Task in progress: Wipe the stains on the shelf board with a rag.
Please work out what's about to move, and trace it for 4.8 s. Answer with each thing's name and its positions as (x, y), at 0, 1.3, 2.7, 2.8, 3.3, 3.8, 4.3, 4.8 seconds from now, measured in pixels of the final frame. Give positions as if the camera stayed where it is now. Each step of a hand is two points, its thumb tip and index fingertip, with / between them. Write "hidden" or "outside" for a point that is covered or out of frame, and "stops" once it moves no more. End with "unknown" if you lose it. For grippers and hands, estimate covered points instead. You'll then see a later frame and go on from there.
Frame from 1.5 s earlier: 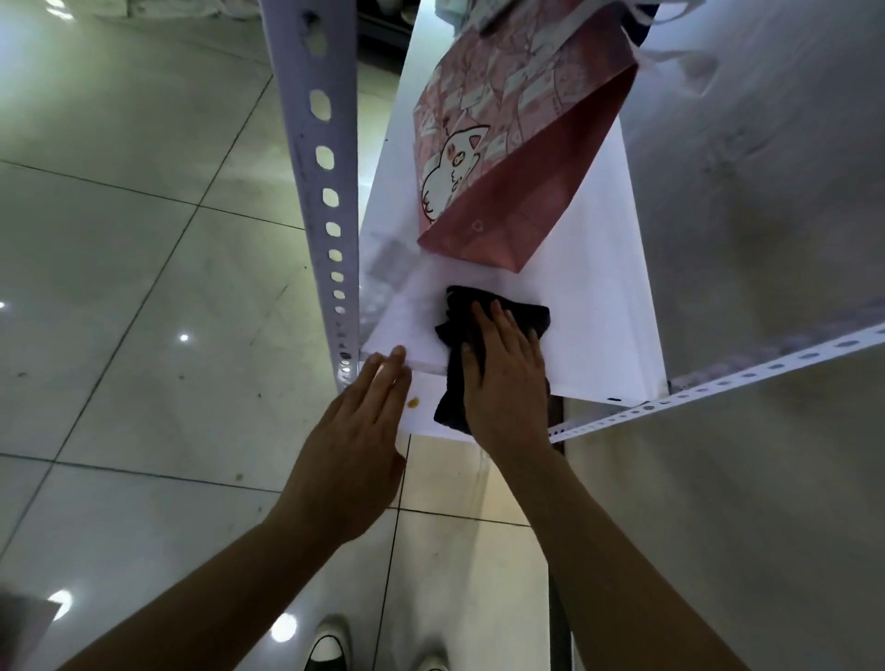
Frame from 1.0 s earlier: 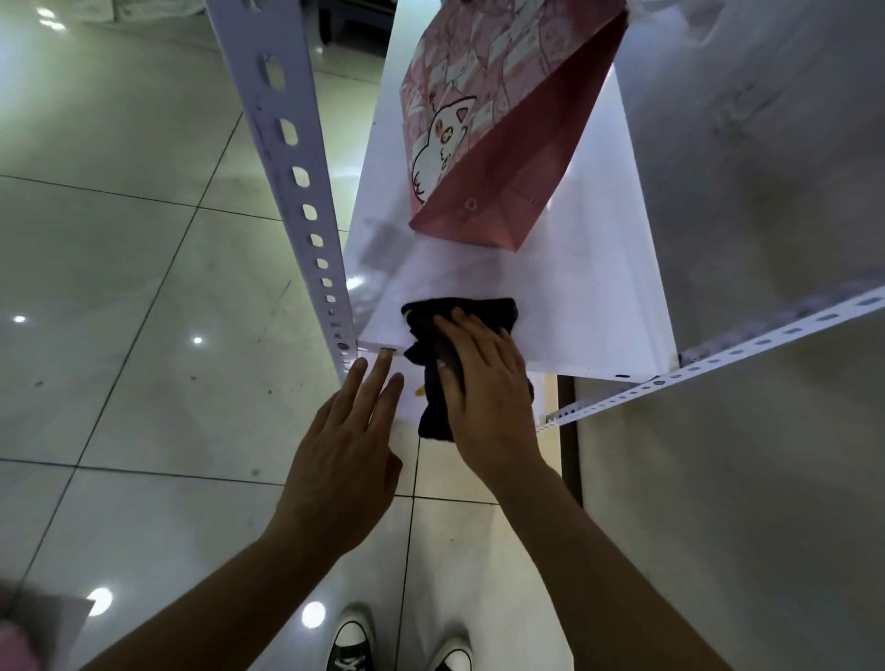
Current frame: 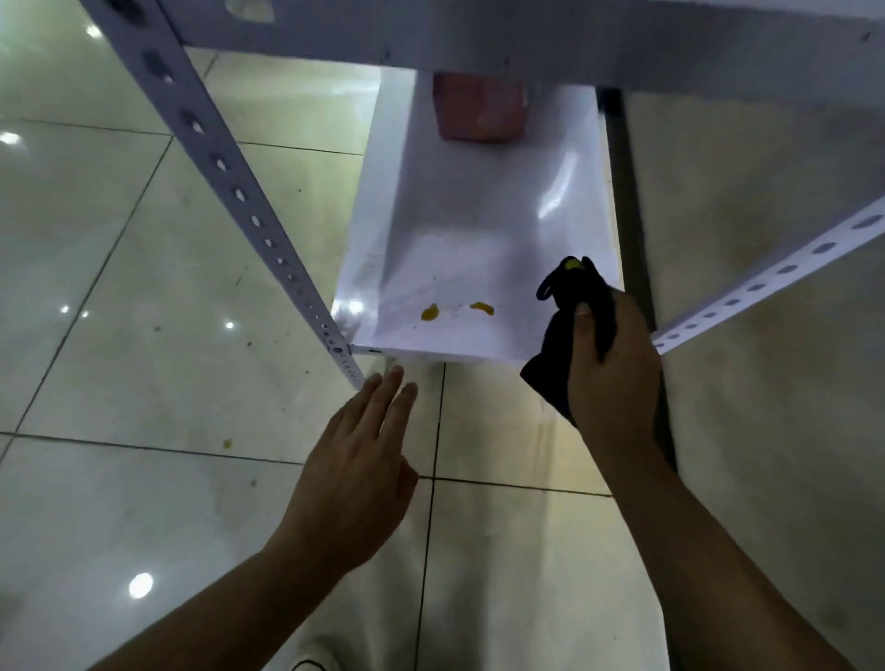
black rag: (567, 336) (433, 283) (397, 261) (399, 262) (444, 287) (570, 272) (494, 334) (510, 338)
left hand: (403, 461)/(406, 386) (381, 398)/(384, 342) (389, 405)/(382, 336) (386, 403)/(382, 336) (386, 401)/(381, 335) (397, 400)/(384, 334) (417, 369)/(401, 323) (488, 367)/(495, 312)
right hand: (589, 305)/(589, 290) (413, 282)/(422, 242) (377, 262)/(375, 224) (388, 260)/(386, 222) (418, 286)/(423, 247) (553, 272)/(570, 243) (486, 327)/(489, 289) (535, 386)/(528, 391)

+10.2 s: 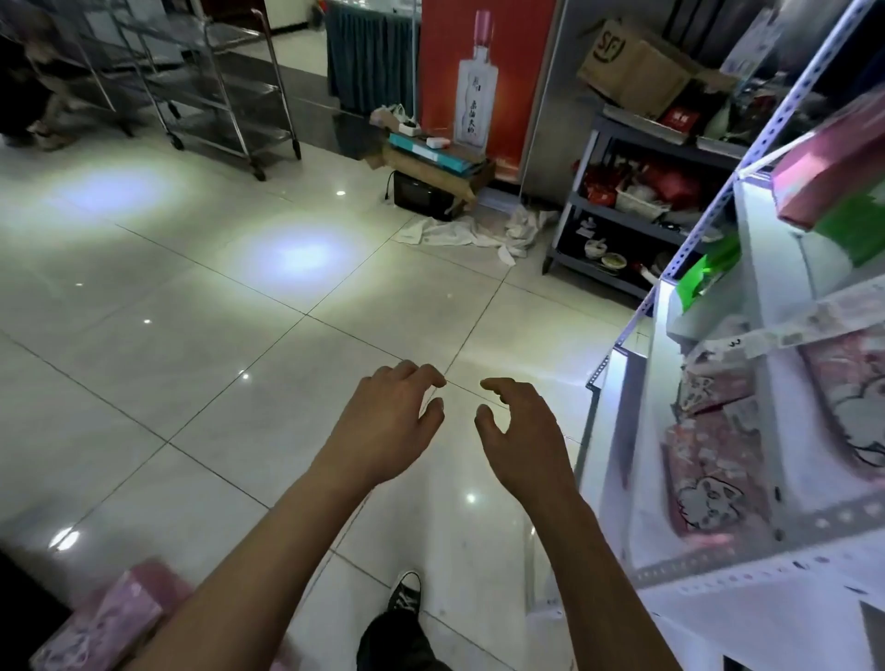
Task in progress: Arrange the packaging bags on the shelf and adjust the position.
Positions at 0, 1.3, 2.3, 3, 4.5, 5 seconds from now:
left hand: (436, 387)/(440, 369) (456, 150)/(466, 150) (649, 125)/(659, 132) (734, 54)/(752, 59) (685, 116)/(697, 125) (705, 81)/(720, 87)
right hand: (478, 397)/(478, 372) (488, 166)/(496, 157) (691, 133)/(703, 132) (770, 50)/(789, 49) (697, 141)/(707, 147) (714, 105)/(730, 107)

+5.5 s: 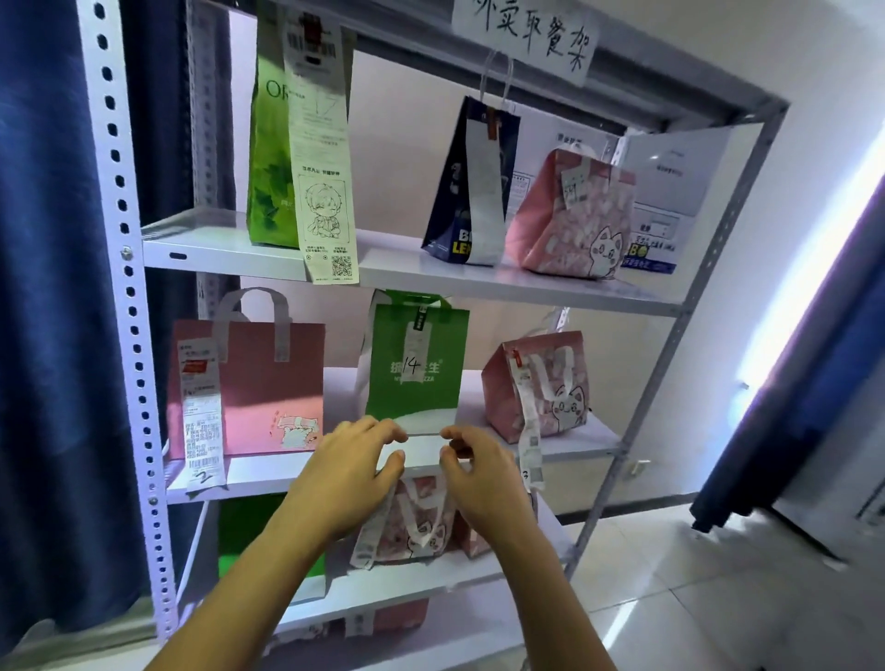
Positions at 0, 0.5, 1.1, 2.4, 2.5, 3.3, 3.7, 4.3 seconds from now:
left hand: (404, 445)/(409, 428) (463, 430)/(464, 417) (478, 471)/(472, 464) outside outside outside outside/(410, 668) (370, 556)/(359, 534)
right hand: (445, 447)/(442, 430) (502, 438)/(498, 424) (554, 466)/(545, 458) outside outside outside (438, 662)/(429, 649) (437, 547)/(445, 526)

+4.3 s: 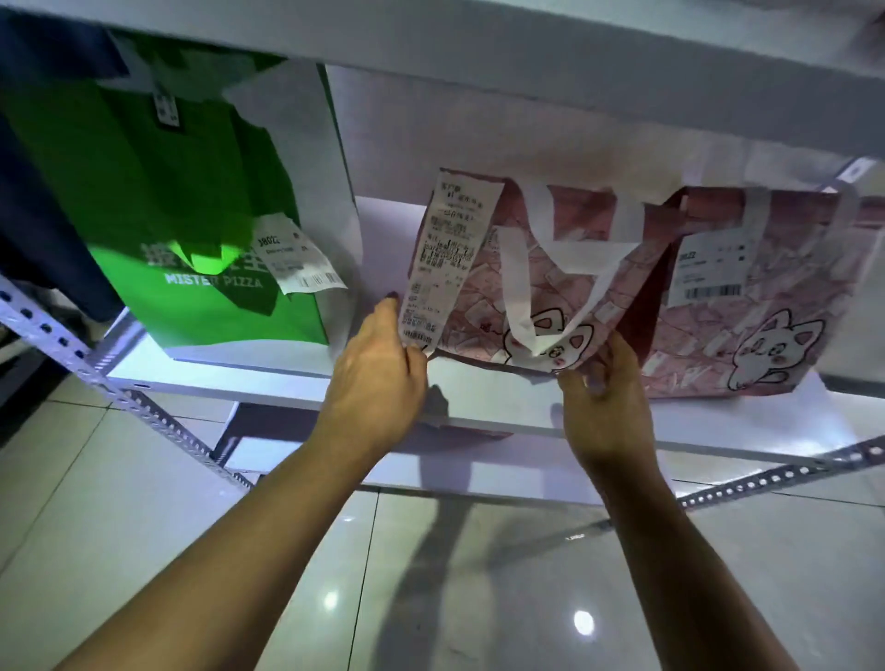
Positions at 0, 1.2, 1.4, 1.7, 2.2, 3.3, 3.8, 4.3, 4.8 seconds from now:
pink cat-print bag with white handles and long receipt: (532, 274) (745, 623) hidden hidden hidden hidden hidden hidden hidden
left hand: (409, 337)/(398, 290) (394, 592)/(425, 636) unknown
right hand: (564, 365)/(592, 328) outside unknown

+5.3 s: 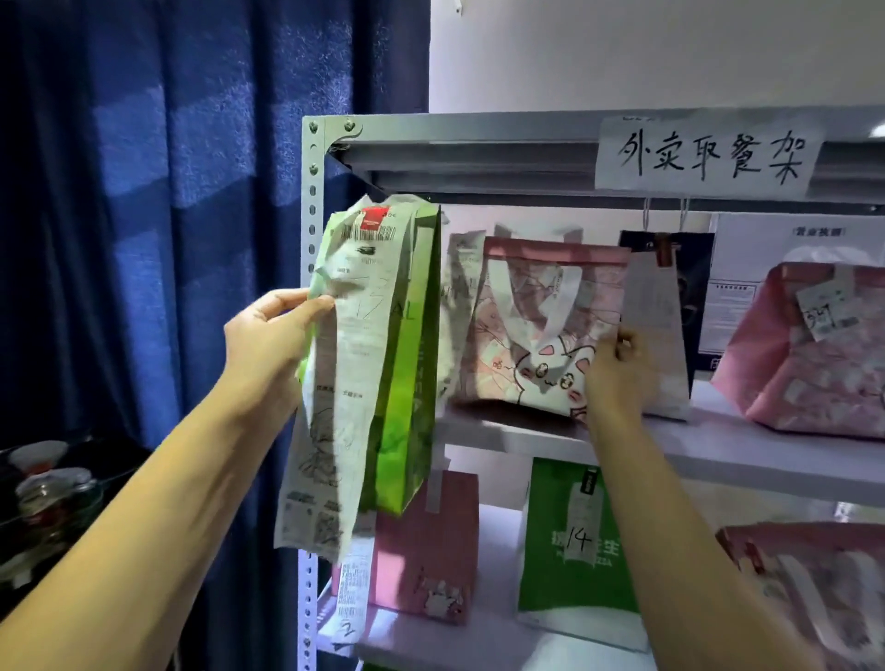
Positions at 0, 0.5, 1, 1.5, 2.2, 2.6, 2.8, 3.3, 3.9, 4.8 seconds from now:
pink cat-print bag with white handles and long receipt: (539, 332) (486, 323) (466, 322) (457, 343) hidden hidden hidden hidden hidden hidden
slim light-green bag with long receipt: (371, 360) (363, 510) (399, 602) outside outside outside outside outside outside outside
left hand: (334, 302)/(329, 297) (330, 448)/(329, 444) (366, 527)/(364, 521) (412, 618)/(411, 613) outside outside outside outside outside outside
right hand: (615, 330)/(604, 331) (542, 332)/(538, 328) (536, 341)/(532, 336) (533, 546)/(530, 531) outside outside outside outside outside outside

